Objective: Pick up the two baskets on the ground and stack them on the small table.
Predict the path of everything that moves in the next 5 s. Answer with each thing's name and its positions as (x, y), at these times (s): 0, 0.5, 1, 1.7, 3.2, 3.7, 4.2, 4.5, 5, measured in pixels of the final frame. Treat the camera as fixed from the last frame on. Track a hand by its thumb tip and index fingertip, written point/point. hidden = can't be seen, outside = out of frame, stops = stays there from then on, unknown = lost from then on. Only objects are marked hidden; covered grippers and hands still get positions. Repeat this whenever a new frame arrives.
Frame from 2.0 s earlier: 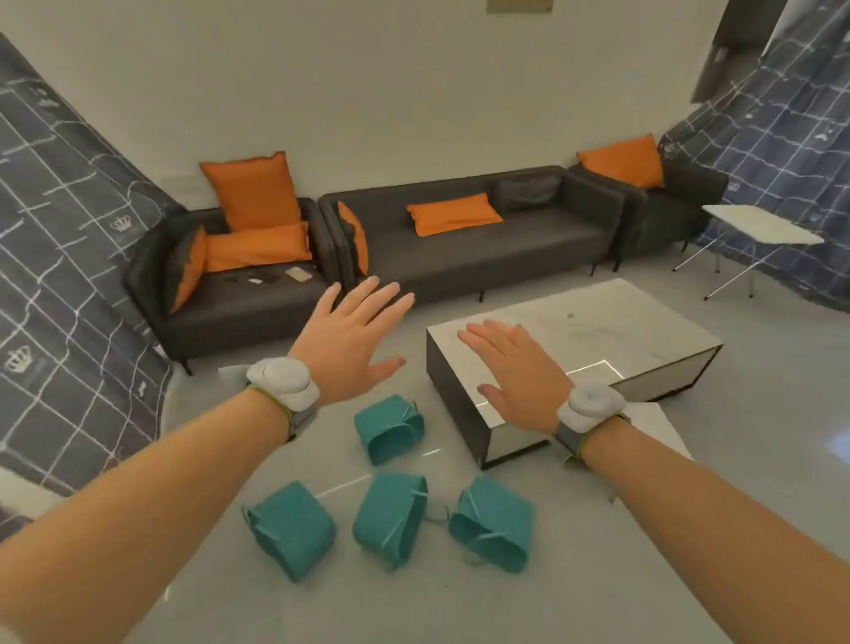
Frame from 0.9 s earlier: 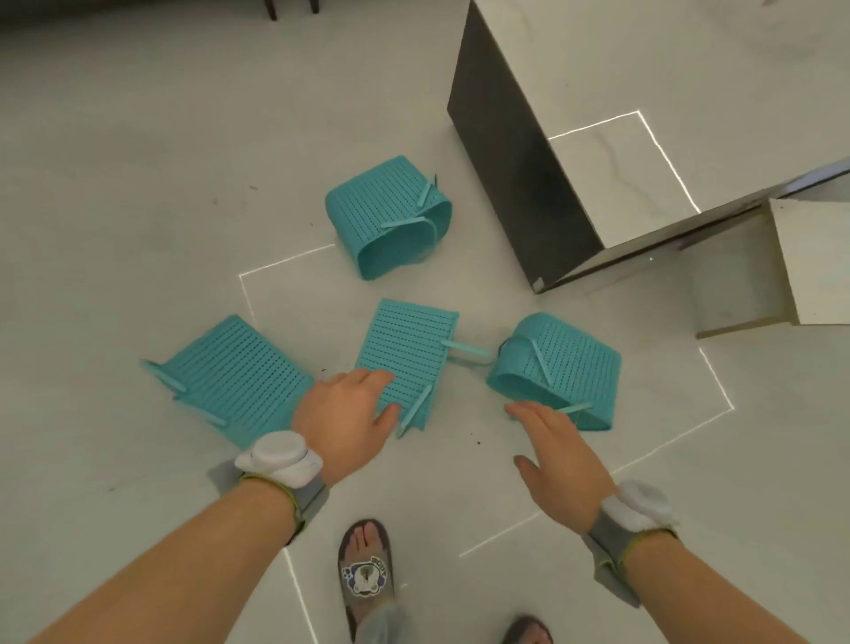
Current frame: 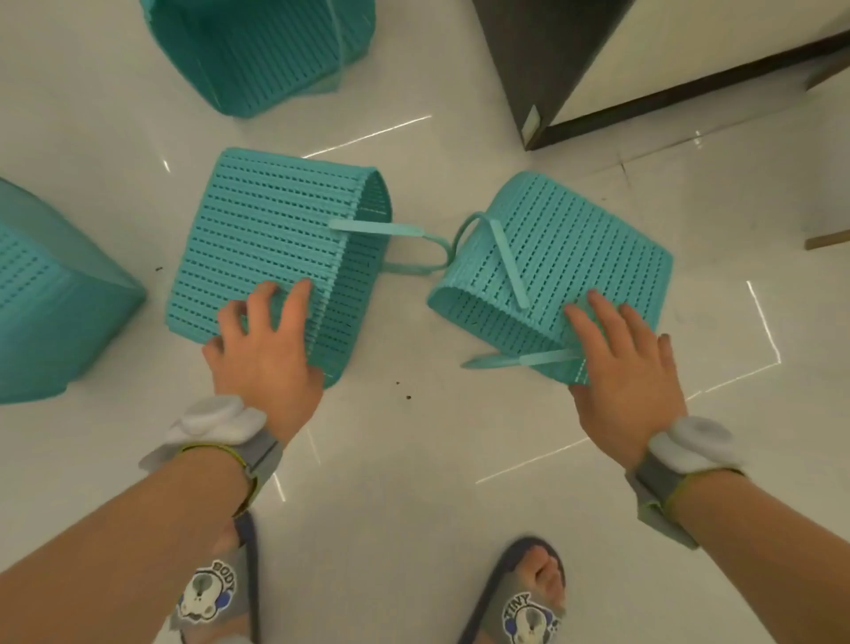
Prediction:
teal plastic basket: (558, 275) (442, 324) (364, 304) hidden hidden hidden hidden hidden hidden
teal plastic basket: (279, 259) (261, 307) (193, 294) hidden hidden hidden hidden hidden hidden
left hand: (307, 373)/(302, 289) (262, 404)/(258, 318) (93, 358)/(75, 308) unknown
right hand: (574, 396)/(573, 314) (522, 369)/(516, 306) (441, 366)/(443, 322) unknown

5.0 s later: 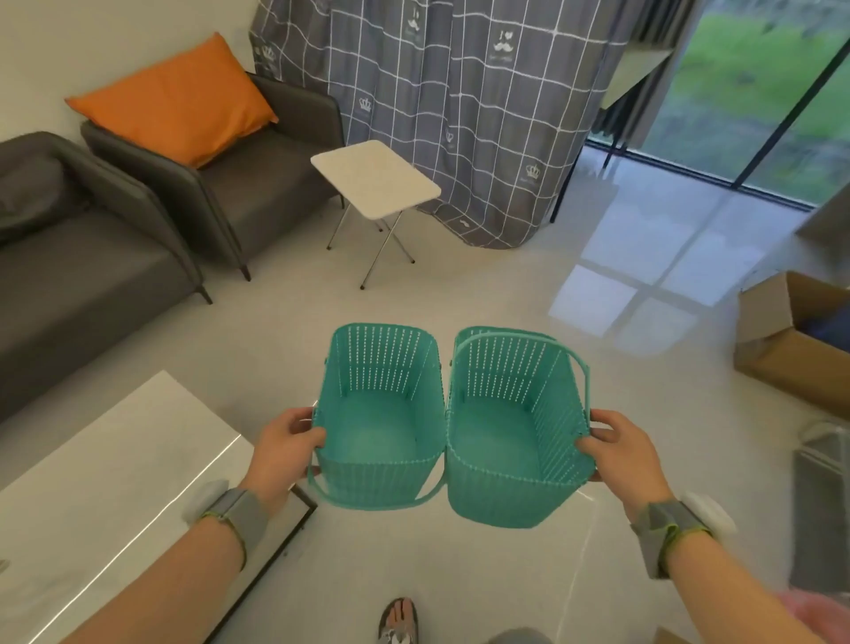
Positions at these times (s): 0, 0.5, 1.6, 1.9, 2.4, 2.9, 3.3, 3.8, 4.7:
teal plastic basket: (517, 425) (557, 261) (449, 132) (434, 119) (408, 128) (388, 132) (388, 139) (386, 119) (391, 98)
teal plastic basket: (380, 414) (440, 291) (380, 173) (366, 157) (345, 155) (317, 155) (317, 162) (317, 169) (328, 151)
left hand: (319, 444)/(324, 416) (413, 299)/(405, 287) (366, 172)/(358, 169) (359, 155)/(349, 155) (332, 149)/(324, 150) (300, 147)/(294, 149) (301, 157)/(296, 158) (306, 163)/(298, 167) (328, 149)/(318, 153)
right hand: (580, 446)/(580, 419) (587, 281)/(583, 266) (476, 157)/(470, 147) (453, 145)/(446, 140) (420, 155)/(422, 158) (393, 166)/(403, 176) (412, 158)/(421, 163) (392, 162)/(386, 166) (380, 137)/(375, 141)

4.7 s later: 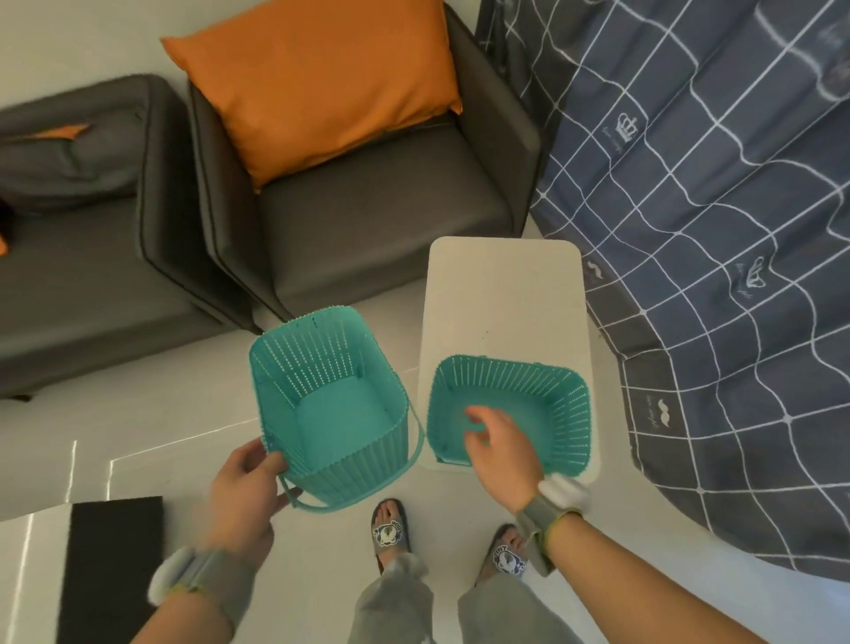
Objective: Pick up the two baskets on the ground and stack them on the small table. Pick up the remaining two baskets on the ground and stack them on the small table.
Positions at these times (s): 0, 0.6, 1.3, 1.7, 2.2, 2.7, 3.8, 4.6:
teal plastic basket: (332, 406) (455, 326) (528, 401) (521, 420) (521, 413) (515, 405) (541, 386) hidden
left hand: (284, 461)/(277, 438) (425, 406)/(422, 409) (435, 410)/(432, 389) (445, 441)/(429, 438) (455, 446)/(443, 434) (448, 425)/(438, 410) (362, 446)/(358, 422) outside
right hand: (468, 429)/(465, 408) (554, 409)/(547, 359) (633, 450)/(633, 402) (605, 472)/(613, 466) (586, 487)/(588, 468) (583, 466)/(589, 443) (541, 404)/(531, 383) outside

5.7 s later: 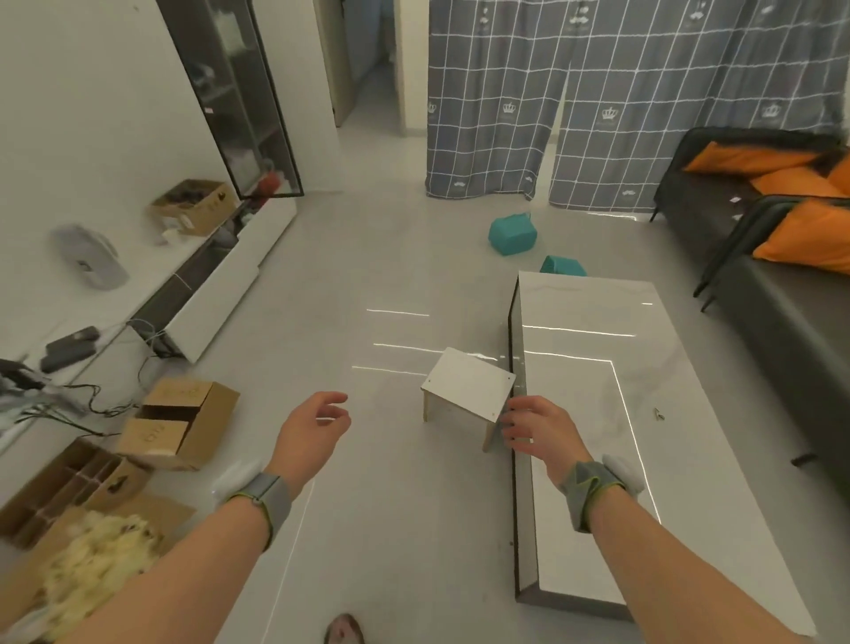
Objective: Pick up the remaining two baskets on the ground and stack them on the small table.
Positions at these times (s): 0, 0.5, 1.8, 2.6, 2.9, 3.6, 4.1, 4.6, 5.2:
teal plastic basket: (513, 234) (513, 234) (513, 234) (513, 234) (513, 234) (513, 234) (521, 227) (535, 230) (539, 243)
left hand: (346, 418)/(349, 399) (308, 261)/(313, 252) (419, 129)/(423, 125) (501, 123)/(505, 125) (514, 144)/(517, 147) (510, 214)/(509, 216) (517, 214)/(516, 216) (534, 223)/(532, 223) (537, 241)/(534, 240)
right hand: (514, 422)/(505, 410) (441, 275)/(438, 272) (475, 157)/(477, 158) (527, 154)/(527, 154) (536, 167)/(536, 166) (515, 225)/(515, 222) (523, 227)/(524, 224) (546, 258)/(550, 254) (562, 280)/(572, 277)

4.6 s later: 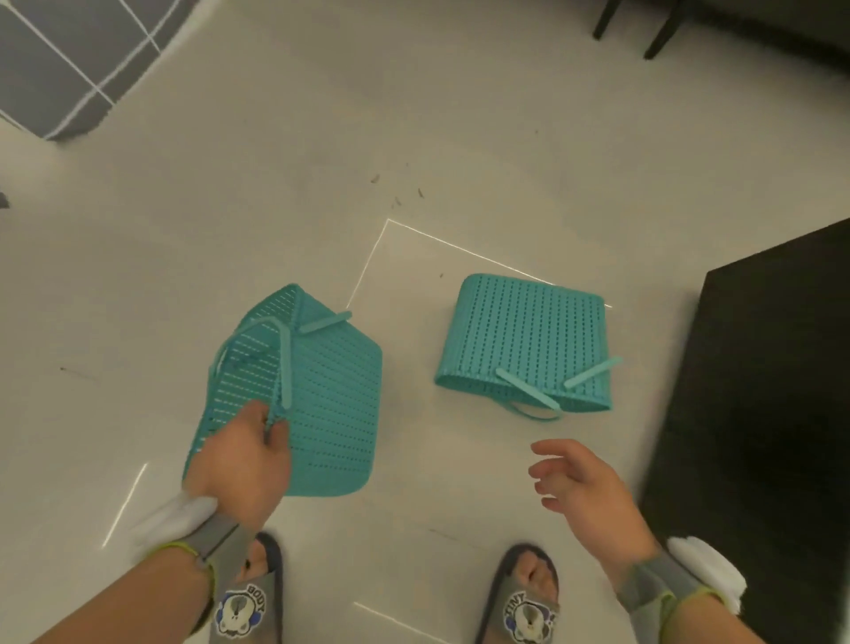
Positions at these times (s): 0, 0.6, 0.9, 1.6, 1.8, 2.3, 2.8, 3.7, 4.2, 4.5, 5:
teal plastic basket: (292, 394) (366, 400) (357, 398) outside hidden hidden hidden hidden hidden hidden hidden
teal plastic basket: (526, 343) (520, 338) (526, 346) (411, 313) (14, 174) hidden hidden hidden hidden hidden hidden
left hand: (279, 419)/(273, 431) (388, 442)/(378, 453) (378, 441)/(370, 448) outside unknown
right hand: (549, 484)/(530, 455) (591, 414)/(569, 363) (591, 405)/(578, 366) (490, 504)/(508, 403) unknown

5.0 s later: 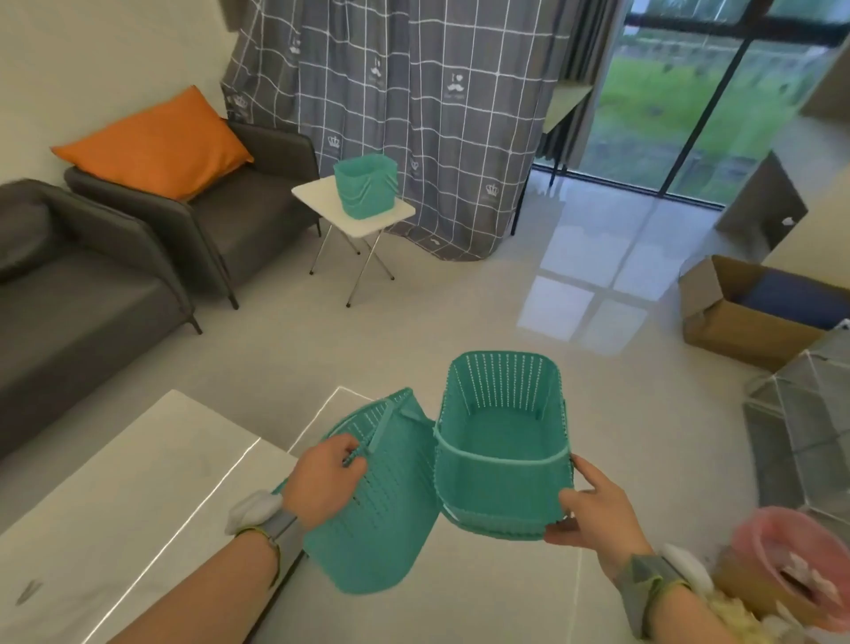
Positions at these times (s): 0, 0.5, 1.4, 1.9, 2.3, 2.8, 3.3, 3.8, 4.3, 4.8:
teal plastic basket: (368, 491) (439, 305) (412, 183) (391, 157) (358, 159) (352, 161) (352, 156) (351, 157) (335, 166) (332, 170)
teal plastic basket: (502, 445) (512, 290) (462, 171) (416, 144) (382, 133) (368, 142) (365, 147) (368, 157) (365, 154) (367, 148)
left hand: (357, 459)/(358, 460) (439, 288)/(435, 290) (412, 162)/(406, 167) (380, 141)/(373, 146) (348, 146)/(344, 151) (341, 152)/(338, 157) (341, 148)/(338, 153) (339, 150)/(337, 154) (324, 159)/(321, 163) (322, 163)/(320, 167)
right hand: (561, 516)/(558, 464) (561, 303)/(551, 282) (493, 170)/(484, 162) (446, 137)/(433, 135) (409, 123)/(395, 121) (383, 117)/(369, 120) (378, 119)/(364, 124) (379, 136)/(370, 139) (376, 140)/(372, 143) (396, 144)/(390, 144)

